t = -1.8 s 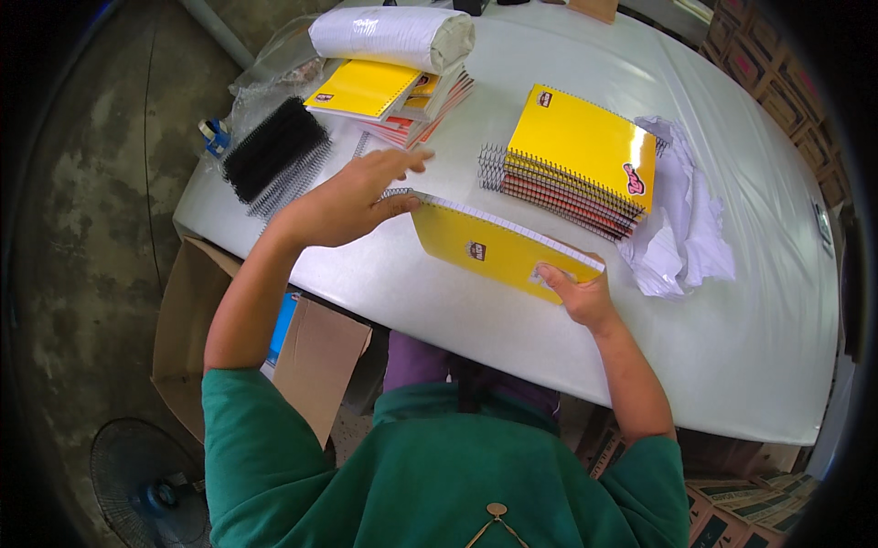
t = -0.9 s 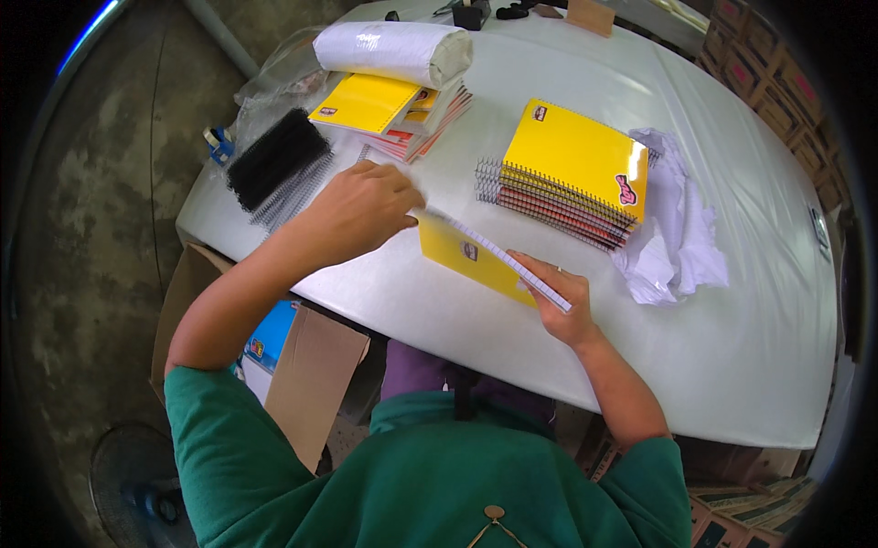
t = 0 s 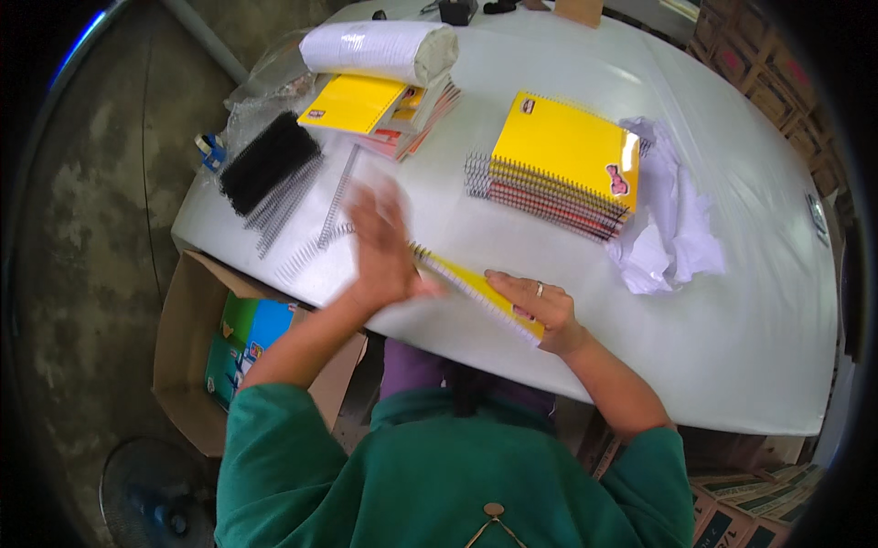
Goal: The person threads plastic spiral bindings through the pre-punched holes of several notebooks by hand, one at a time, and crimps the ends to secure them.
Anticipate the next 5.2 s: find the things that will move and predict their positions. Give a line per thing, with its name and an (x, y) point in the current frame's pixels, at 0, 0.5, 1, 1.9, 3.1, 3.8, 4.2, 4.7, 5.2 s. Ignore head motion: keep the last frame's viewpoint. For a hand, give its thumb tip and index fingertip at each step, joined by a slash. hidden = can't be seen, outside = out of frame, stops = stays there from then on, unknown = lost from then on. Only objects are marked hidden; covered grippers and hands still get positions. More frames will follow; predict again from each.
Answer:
yellow notebook: (473, 290) (474, 291) (496, 278) (502, 294) (481, 319) (588, 145) (571, 133) (578, 141) (565, 139)
black spiral coil: (333, 236) (385, 245) (377, 206) (431, 224) (508, 260) (637, 84) (582, 100) (591, 109) (581, 105)
left hand: (446, 304)/(409, 234) (420, 295)/(370, 232) (480, 221)/(456, 208) (510, 339)/(496, 249) (466, 258)/(469, 251) (543, 112)/(509, 43) (519, 122)/(500, 103) (508, 132)/(502, 136) (476, 126)/(477, 138)
right hand: (506, 305)/(496, 274) (494, 314)/(484, 282) (507, 290)/(501, 257) (504, 309)/(498, 265) (489, 271)/(498, 262) (635, 87)/(631, 51) (616, 176)/(635, 164) (623, 182)/(630, 195) (622, 184)/(643, 172)

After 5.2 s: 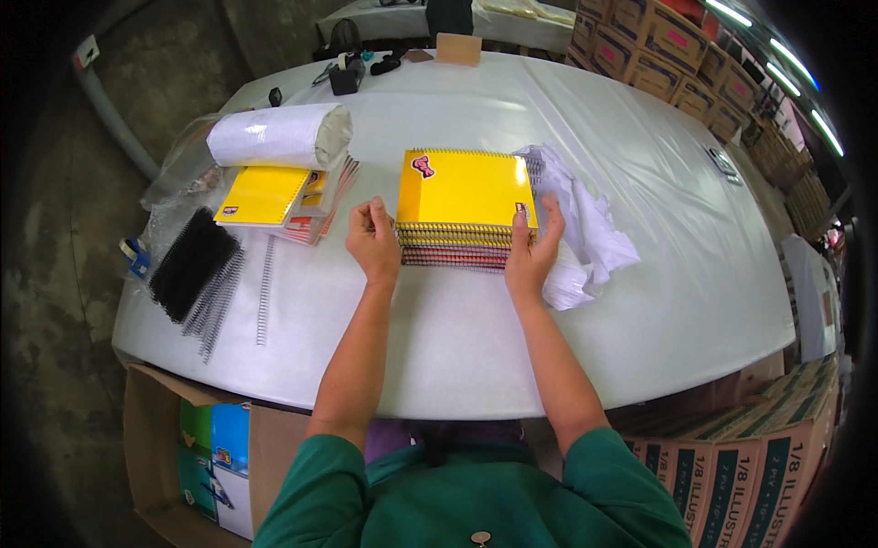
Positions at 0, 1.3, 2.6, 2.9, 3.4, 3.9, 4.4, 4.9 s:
yellow notebook: (262, 196) (269, 192) (282, 280) (389, 336) (406, 322) (411, 311) (410, 315) (404, 315)
black spiral coil: (265, 290) (265, 290) (265, 290) (265, 290) (269, 269) (316, 294) (294, 351) (314, 291)
left hand: (375, 199)/(378, 209) (276, 228)/(279, 199) (221, 324)/(219, 306) (349, 350)/(345, 330) (275, 270)/(266, 270) (311, 289)/(319, 313) (315, 272)/(313, 291) (325, 288)/(321, 264)
right hand: (518, 217)/(535, 198) outside (346, 248)/(347, 185) (430, 320)/(428, 300) (447, 313)/(436, 292) (457, 312)/(450, 287) (458, 310)/(445, 292) (450, 317)/(434, 298)

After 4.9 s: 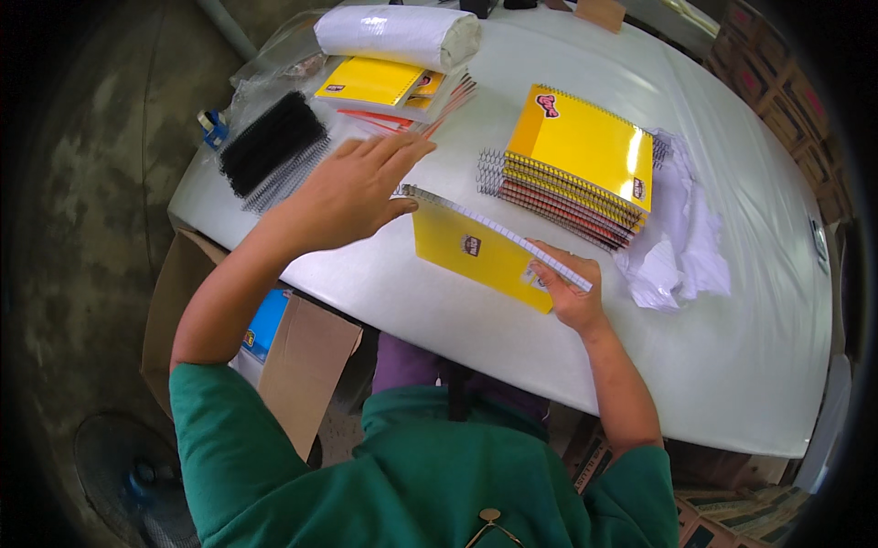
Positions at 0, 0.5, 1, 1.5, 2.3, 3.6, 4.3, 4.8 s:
yellow notebook: (490, 251) (484, 261) (484, 279) (475, 295) (485, 289) (466, 243) (497, 331) (495, 342)
black spiral coil: (402, 192) (396, 194) (382, 204) (356, 218) (401, 229) (478, 222) (517, 271) (521, 295)
left hand: (414, 193)/(419, 167) (429, 221)/(405, 155) (438, 307)/(395, 221) (434, 315)/(392, 238) (468, 352)/(463, 261) (507, 376)/(525, 298) (480, 261)/(489, 253) (470, 275)/(466, 263)
right hand: (535, 271)/(526, 245) (528, 282)/(516, 252) (508, 304)/(500, 274) (502, 317)/(491, 288) (497, 312)/(493, 272) (500, 313)/(507, 253) (501, 276)/(507, 272) (484, 292)/(505, 280)

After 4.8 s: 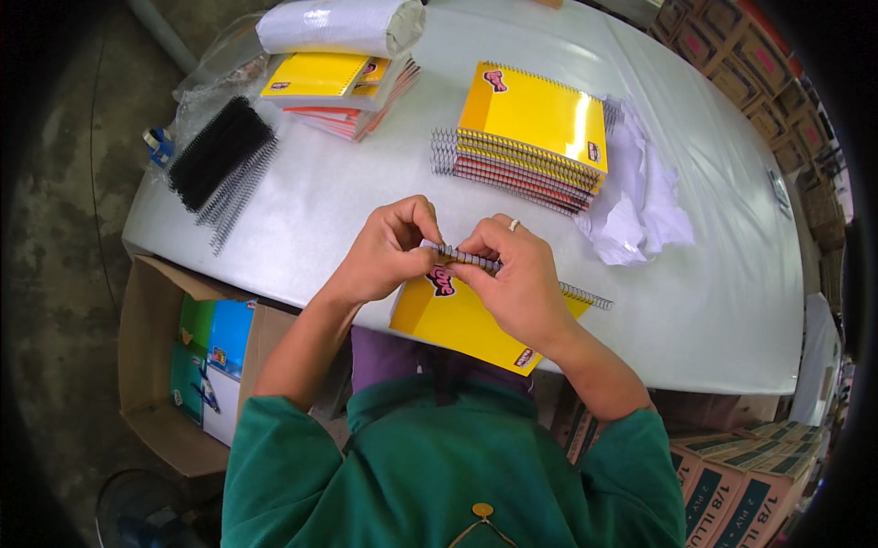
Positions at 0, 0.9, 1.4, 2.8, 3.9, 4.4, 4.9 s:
yellow notebook: (473, 318) (542, 115) stops
yellow notebook: (314, 75) (314, 75) (314, 73) (376, 182) (458, 224) stops
black spiral coil: (494, 266) (533, 147) (524, 143) stops
black spiral coil: hidden hidden hidden hidden (256, 184) (320, 154) (309, 247)
left hand: (438, 255)/(431, 244) (461, 106)/(453, 105) (326, 99)/(332, 78) (301, 186)/(299, 164) (270, 176)/(256, 170) (322, 156)/(323, 164) (361, 167)/(357, 179)
right hand: (454, 271)/(473, 255) (581, 160)/(601, 152) (571, 170)/(615, 154) (431, 167)/(439, 140) (503, 235)/(492, 210) stops

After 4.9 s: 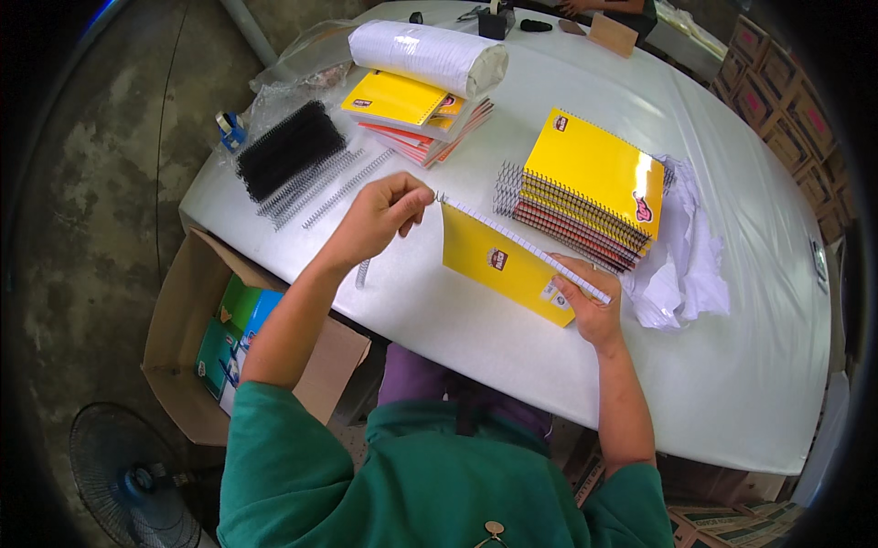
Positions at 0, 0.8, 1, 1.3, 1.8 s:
yellow notebook: (513, 263) (503, 270) (500, 275) (489, 301) (486, 308)
black spiral coil: (368, 260) (431, 212) (424, 213) (404, 240) (385, 240)
left hand: (429, 195)/(423, 205) (426, 230)/(427, 209) (452, 242)/(450, 177) (447, 302)/(405, 206) (444, 364)/(407, 284)
right hand: (557, 281)/(550, 259) (544, 295)/(532, 265) (542, 299)/(529, 268) (518, 320)/(510, 293) (503, 340)/(498, 312)

